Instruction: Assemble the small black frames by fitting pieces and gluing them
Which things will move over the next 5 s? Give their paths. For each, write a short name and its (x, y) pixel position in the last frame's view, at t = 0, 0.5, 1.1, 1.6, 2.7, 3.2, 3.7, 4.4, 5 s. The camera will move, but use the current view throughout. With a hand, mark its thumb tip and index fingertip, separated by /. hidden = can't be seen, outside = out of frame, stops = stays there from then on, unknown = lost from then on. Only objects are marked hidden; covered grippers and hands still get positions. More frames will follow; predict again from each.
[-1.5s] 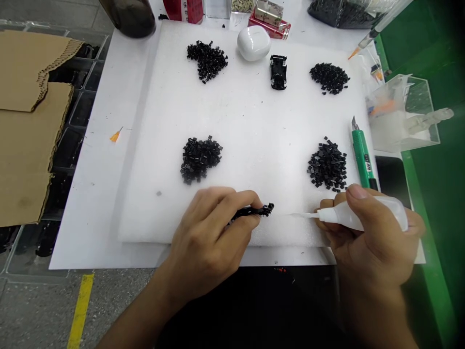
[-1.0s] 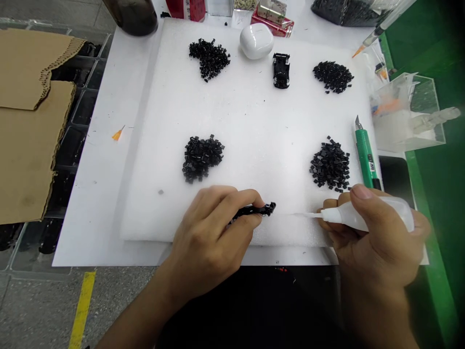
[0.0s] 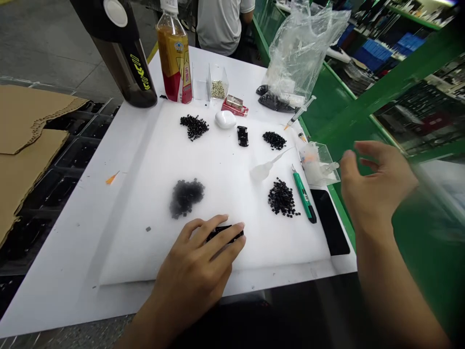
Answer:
thin metal rod: hidden (353, 185) (264, 217) (273, 225) (267, 230) (328, 185) (367, 156) hidden hidden
left hand: (225, 250)/(247, 241) (226, 240)/(239, 232) (230, 240)/(238, 232) (227, 242)/(237, 238) (227, 245)/(236, 247) (231, 248)/(241, 235) (235, 249)/(249, 241) stops
right hand: (343, 156)/(352, 145) (406, 187)/(422, 167) (279, 213)/(291, 201) (293, 219)/(300, 209) (286, 223)/(286, 211) unknown

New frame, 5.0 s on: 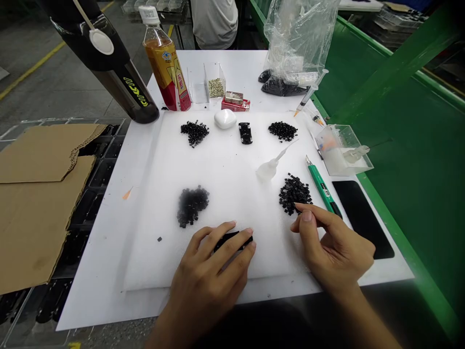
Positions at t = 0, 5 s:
small black toy car frame: (246, 133) (263, 225)
right hand: (301, 216)/(300, 203) (276, 215)/(275, 227)

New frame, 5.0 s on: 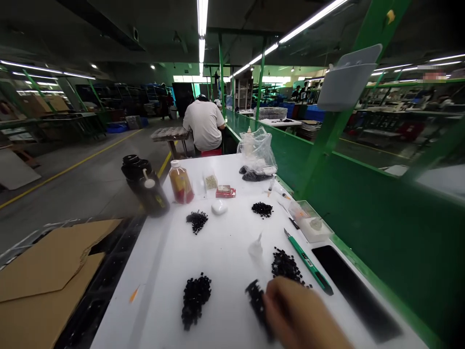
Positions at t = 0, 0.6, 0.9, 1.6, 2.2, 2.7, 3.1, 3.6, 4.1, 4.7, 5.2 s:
small black toy car frame: (260, 308) (259, 320) stops
tiny black plastic piece: hidden hidden hidden (271, 316) (276, 337) (275, 335) hidden hidden hidden hidden hidden
right hand: (270, 296)/(273, 311) (281, 249)/(279, 256) (278, 251)/(278, 258) (279, 316)/(276, 322) (290, 347)/(279, 344) (293, 343)/(272, 336) (297, 342)/(276, 327) (177, 348)/outside outside (208, 343)/outside (280, 317)/(283, 313)

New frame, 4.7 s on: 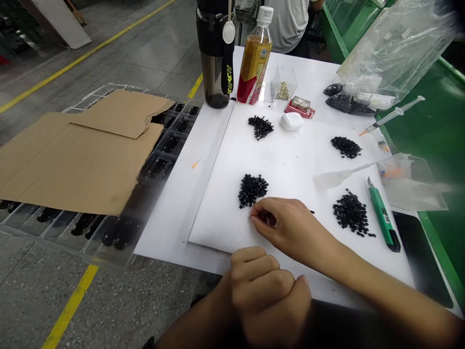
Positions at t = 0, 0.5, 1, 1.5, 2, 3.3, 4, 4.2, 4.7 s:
left hand: (299, 284)/(311, 295) (284, 253)/(308, 254) (285, 244)/(312, 247) (291, 240)/(316, 232) (291, 237)/(314, 215) (292, 239)/(314, 223) (294, 238)/(313, 227) (295, 241)/(317, 240) (293, 242)/(317, 243)
right hand: (257, 218)/(256, 223) (340, 236)/(339, 234) (345, 240)/(339, 238) (342, 248)/(340, 246) (325, 255)/(308, 244) (319, 253)/(307, 242) (321, 263)/(312, 247) (339, 261)/(333, 243) (377, 240)/(363, 230)

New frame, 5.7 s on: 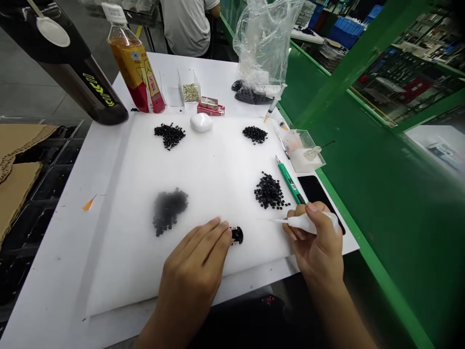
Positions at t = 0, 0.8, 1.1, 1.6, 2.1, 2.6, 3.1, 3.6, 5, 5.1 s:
white glue bottle with long nozzle: (312, 222) (302, 225) (300, 225) (299, 225) (301, 226) (303, 227) (300, 228) (300, 228) (245, 165) (243, 163)
left hand: (225, 242)/(237, 230) (231, 239)/(237, 231) (230, 239)/(237, 231) (230, 240)/(237, 232) (229, 240)/(236, 230) (227, 246)/(235, 246) (226, 249)/(236, 248) (226, 249)/(235, 250) (235, 256)/(249, 243) (235, 255)/(250, 242)
right hand: (307, 203)/(314, 221) (290, 207)/(291, 220) (289, 207)/(291, 226) (288, 207)/(287, 219) (291, 206)/(296, 227) (291, 210)/(306, 239) (286, 212)/(289, 224) (285, 212)/(288, 223) (242, 176)/(244, 153) (263, 166)/(265, 142)

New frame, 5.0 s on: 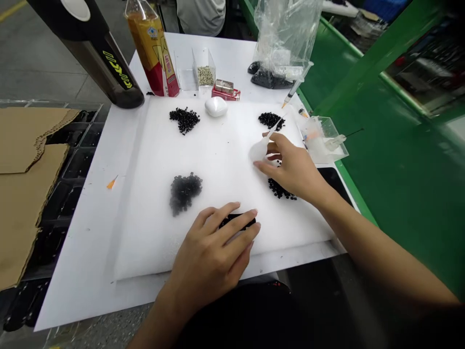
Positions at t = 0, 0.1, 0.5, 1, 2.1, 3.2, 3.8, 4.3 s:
thin metal rod: (352, 134) (352, 134) (352, 129) (285, 198) (282, 211) (389, 125) (353, 128) (353, 128)
left hand: (247, 239)/(262, 227) (247, 237)/(263, 227) (246, 236)/(264, 222) (242, 225)/(252, 216) (238, 231)/(247, 235) (238, 227)/(250, 223) (245, 234)/(263, 227) (241, 232)/(262, 226)
right hand: (255, 162)/(259, 138) (280, 151)/(284, 125) (349, 129)/(354, 118) (299, 187)/(312, 170) (297, 199)/(307, 187) (427, 112)/(429, 103) (385, 128)/(386, 117) (311, 210)/(303, 207)

